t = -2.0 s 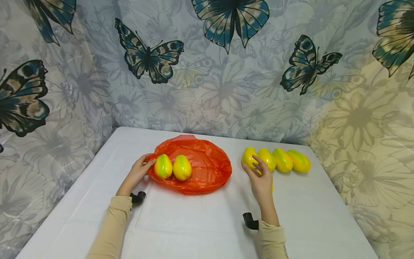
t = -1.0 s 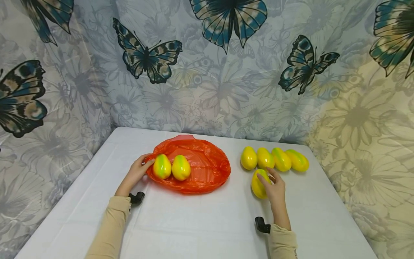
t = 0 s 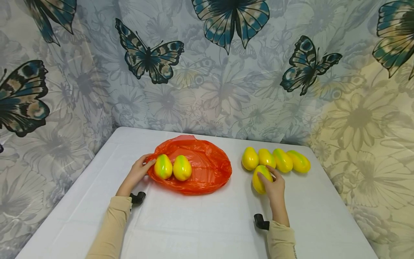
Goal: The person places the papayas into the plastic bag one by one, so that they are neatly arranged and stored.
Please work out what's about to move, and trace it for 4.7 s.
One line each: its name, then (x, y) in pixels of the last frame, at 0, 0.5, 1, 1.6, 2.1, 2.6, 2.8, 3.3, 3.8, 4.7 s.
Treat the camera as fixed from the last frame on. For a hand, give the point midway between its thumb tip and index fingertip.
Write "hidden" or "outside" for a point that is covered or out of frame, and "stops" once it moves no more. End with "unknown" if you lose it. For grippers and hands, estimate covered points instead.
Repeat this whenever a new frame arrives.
yellow-green papaya: (261, 179) (261, 174) (258, 168) (243, 162) (231, 160) (219, 161) (214, 163) (203, 165) (199, 171) (199, 171)
right hand: (270, 170) (270, 165) (266, 158) (251, 152) (235, 152) (223, 153) (218, 155) (206, 158) stops

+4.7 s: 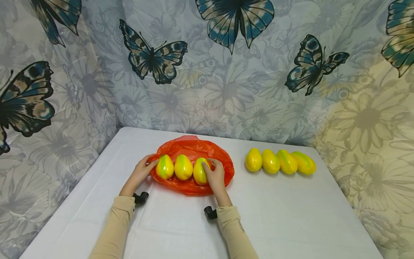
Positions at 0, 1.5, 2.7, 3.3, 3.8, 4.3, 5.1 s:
right hand: (210, 161) (232, 148) (257, 149) (256, 153) (255, 156) (257, 158) (251, 155)

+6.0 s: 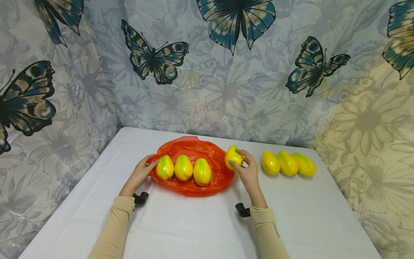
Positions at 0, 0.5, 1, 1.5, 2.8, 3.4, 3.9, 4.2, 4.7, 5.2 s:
yellow-green papaya: (234, 158) (227, 160) (223, 162) (221, 166) (221, 171) stops
right hand: (239, 156) (232, 158) (227, 161) (226, 165) (226, 168) (243, 158) (257, 152) (265, 151) (272, 153) (273, 155)

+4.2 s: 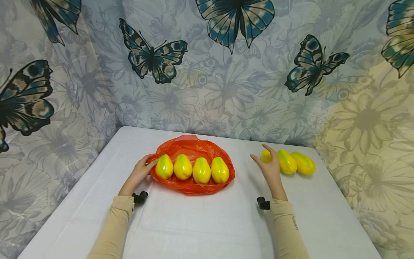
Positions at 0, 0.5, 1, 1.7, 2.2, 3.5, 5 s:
yellow-green papaya: (268, 159) (268, 159) (268, 161) (263, 160) (259, 160) (244, 153) (214, 145)
right hand: (264, 150) (272, 152) (272, 154) (268, 159) (266, 160) (252, 152) (220, 143)

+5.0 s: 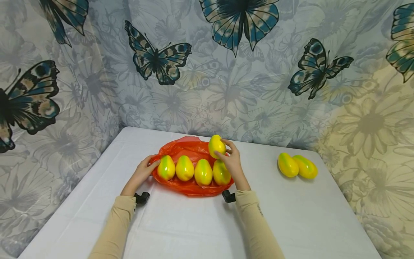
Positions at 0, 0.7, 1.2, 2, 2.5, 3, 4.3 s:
yellow-green papaya: (217, 147) (200, 147) (192, 147) (180, 150) stops
right hand: (223, 145) (206, 145) (198, 144) (189, 147) (189, 149) (199, 148) (233, 146)

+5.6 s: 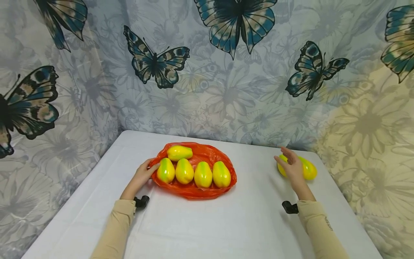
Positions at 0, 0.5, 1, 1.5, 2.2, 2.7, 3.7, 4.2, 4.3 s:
yellow-green papaya: (284, 165) (284, 165) (284, 165) (287, 167) (282, 166) (278, 166) (263, 160) (251, 157) (248, 156)
right hand: (286, 151) (295, 154) (296, 156) (295, 157) (291, 163) (288, 164) (273, 158) (261, 155) (258, 154)

